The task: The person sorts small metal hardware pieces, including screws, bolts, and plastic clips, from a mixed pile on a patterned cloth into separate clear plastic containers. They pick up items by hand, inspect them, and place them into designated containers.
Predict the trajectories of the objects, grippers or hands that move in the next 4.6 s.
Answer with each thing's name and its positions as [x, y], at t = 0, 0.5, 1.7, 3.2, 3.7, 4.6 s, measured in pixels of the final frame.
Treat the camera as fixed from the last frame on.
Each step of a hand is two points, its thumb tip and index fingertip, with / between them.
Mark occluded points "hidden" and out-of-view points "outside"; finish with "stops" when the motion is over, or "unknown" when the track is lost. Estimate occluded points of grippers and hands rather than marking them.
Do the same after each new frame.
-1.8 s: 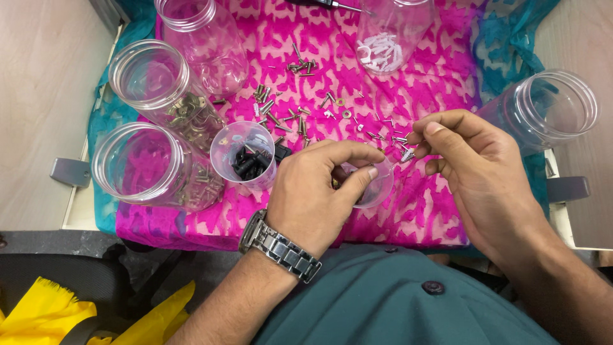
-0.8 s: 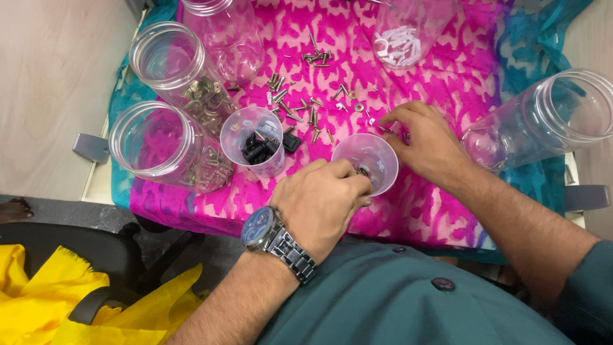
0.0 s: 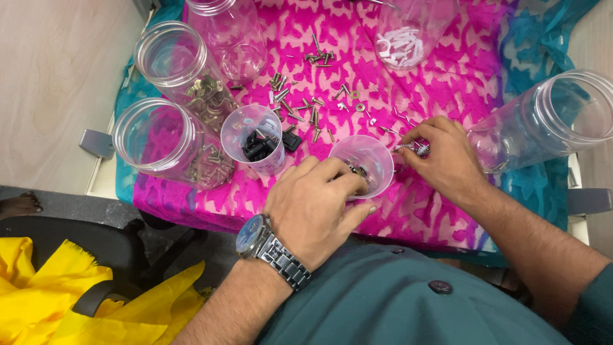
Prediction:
handful of mixed screws and clips: hidden hidden [361, 174] hidden [353, 107] [344, 98]
white ribbed wall plug: [421, 149] [417, 149] [432, 162] hidden [366, 77] [395, 54]
left hand: [367, 209]/[360, 188] [385, 207]/[373, 189] [382, 173]/[378, 165] [352, 44]/[378, 45] [337, 68]/[351, 64] [317, 65]/[356, 50]
right hand: [402, 153]/[408, 142] [405, 150]/[404, 132] [424, 166]/[422, 156] [402, 66]/[396, 54] [344, 86]/[335, 70] [421, 33]/[382, 25]

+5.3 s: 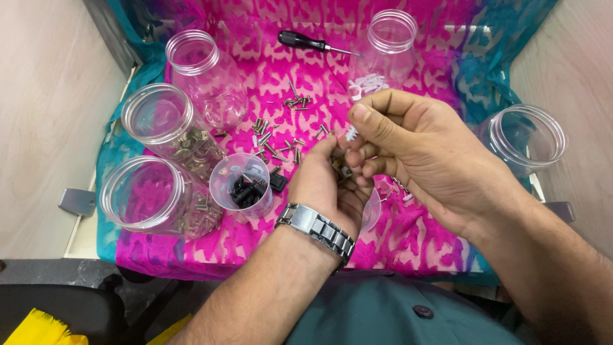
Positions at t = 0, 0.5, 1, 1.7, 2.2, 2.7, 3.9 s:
handful of mixed screws and clips: [342, 170] [362, 179] [369, 183] [359, 162] [352, 152] [336, 134] [306, 146]
white ribbed wall plug: [352, 132] [347, 119] [378, 61] [404, 29] [396, 27] hidden hidden
brass metal clip: hidden hidden hidden hidden hidden [337, 129] [375, 119]
small white cable clip: hidden hidden hidden hidden hidden [342, 133] [311, 139]
left hand: [329, 137]/[343, 146] [356, 136]/[358, 151] [369, 152]/[384, 158] [363, 130]/[377, 137] [350, 123]/[367, 129] [325, 110]/[349, 103] [297, 112]/[315, 100]
right hand: [363, 109]/[351, 124] [365, 113]/[347, 110] [401, 70]/[377, 56] [408, 37]/[403, 23] [396, 31]/[398, 23] [365, 70]/[355, 62] [392, 124]/[373, 107]

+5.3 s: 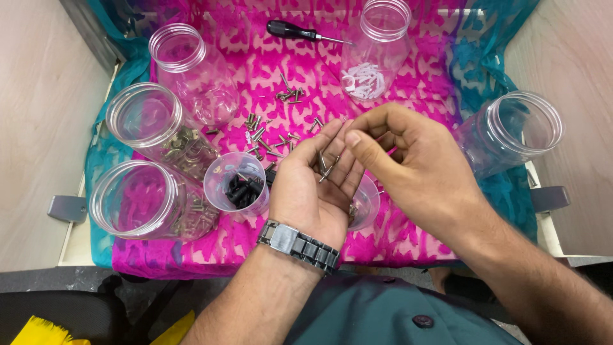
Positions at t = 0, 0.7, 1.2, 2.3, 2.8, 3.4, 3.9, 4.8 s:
handful of mixed screws and clips: [328, 166] [376, 175] [323, 132] [279, 160] [306, 153] [343, 160] [391, 151] hidden
silver screw: hidden hidden hidden [276, 156] [300, 147] [336, 157] hidden hidden
left hand: [321, 132]/[337, 123] [383, 143]/[401, 144] [315, 93]/[341, 84] [272, 130]/[287, 104] [284, 124]/[316, 103] [340, 131]/[357, 119] [385, 129]/[398, 117] [426, 123]/[424, 108]
right hand: [353, 139]/[352, 134] [397, 20]/[390, 30] [393, 35]/[383, 25] [369, 165]/[365, 154] [337, 171]/[332, 151] [383, 155]/[383, 143] [506, 113]/[502, 107] [518, 101]/[505, 97]

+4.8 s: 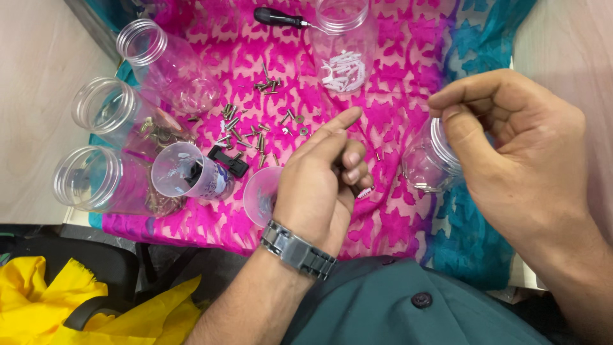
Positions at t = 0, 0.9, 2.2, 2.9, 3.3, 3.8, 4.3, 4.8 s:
handful of mixed screws and clips: hidden hidden [285, 139] [292, 152] hidden hidden hidden hidden
thin metal nail: hidden hidden [285, 139] [292, 152] [289, 158] [285, 165] [281, 172] [277, 96]
left hand: [344, 129]/[362, 106] [245, 153]/[248, 109] [258, 106]/[288, 85] [264, 116]/[306, 100] [243, 128]/[288, 115] [232, 153]/[273, 142] [212, 185]/[237, 160] [230, 156]/[247, 136]
right hand: [448, 111]/[436, 103] [339, 108]/[324, 100] [511, 117]/[507, 126] [362, 134]/[345, 132] [283, 175]/[275, 149] [261, 200]/[271, 180] [282, 170]/[289, 165] [288, 97]/[286, 99]

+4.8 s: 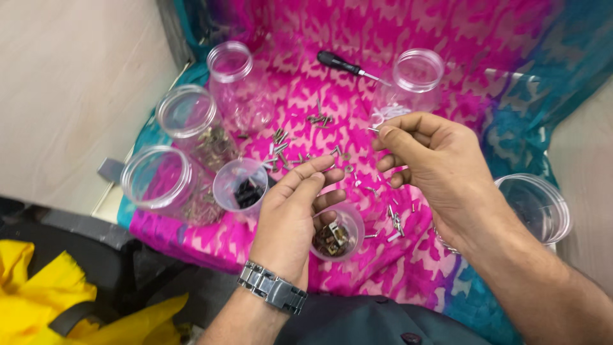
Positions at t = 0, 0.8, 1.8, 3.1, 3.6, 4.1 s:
small white clip with nail: [357, 182] hidden [369, 172] [368, 124] [405, 63] hidden
left hand: [316, 175]/[330, 160] [356, 144]/[369, 134] [344, 172]/[345, 164] [372, 140]/[363, 112] [383, 160]/[381, 146] [383, 167]/[385, 155]
right hand: [387, 132]/[380, 134] [429, 68]/[435, 70] [374, 176]/[375, 162] [377, 121]/[368, 120] [409, 71]/[406, 67] [432, 63]/[425, 46]

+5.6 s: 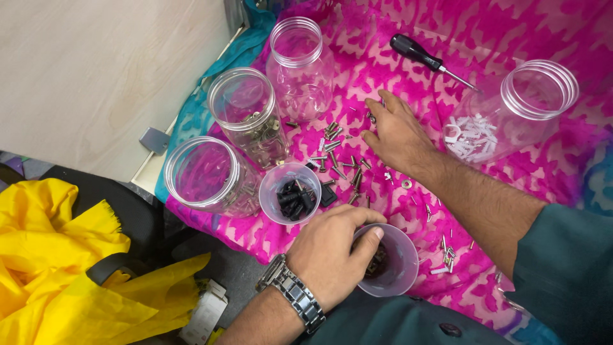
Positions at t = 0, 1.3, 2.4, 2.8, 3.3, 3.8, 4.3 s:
bunch of metal screws: [374, 116] [404, 183] [414, 203] [425, 203] [427, 186] [437, 200] [390, 200]
left hand: [379, 233]/[378, 223] [393, 202]/[397, 194] [392, 176]/[404, 172] [393, 165]/[407, 162] [384, 149]/[394, 140] [375, 162]/[389, 154] [377, 135]/[410, 139]
right hand: [367, 135]/[370, 98] [395, 195]/[398, 175] [409, 206]/[408, 195] [414, 206]/[412, 193] [414, 190]/[415, 182] [417, 202]/[419, 195] [371, 193]/[367, 172]

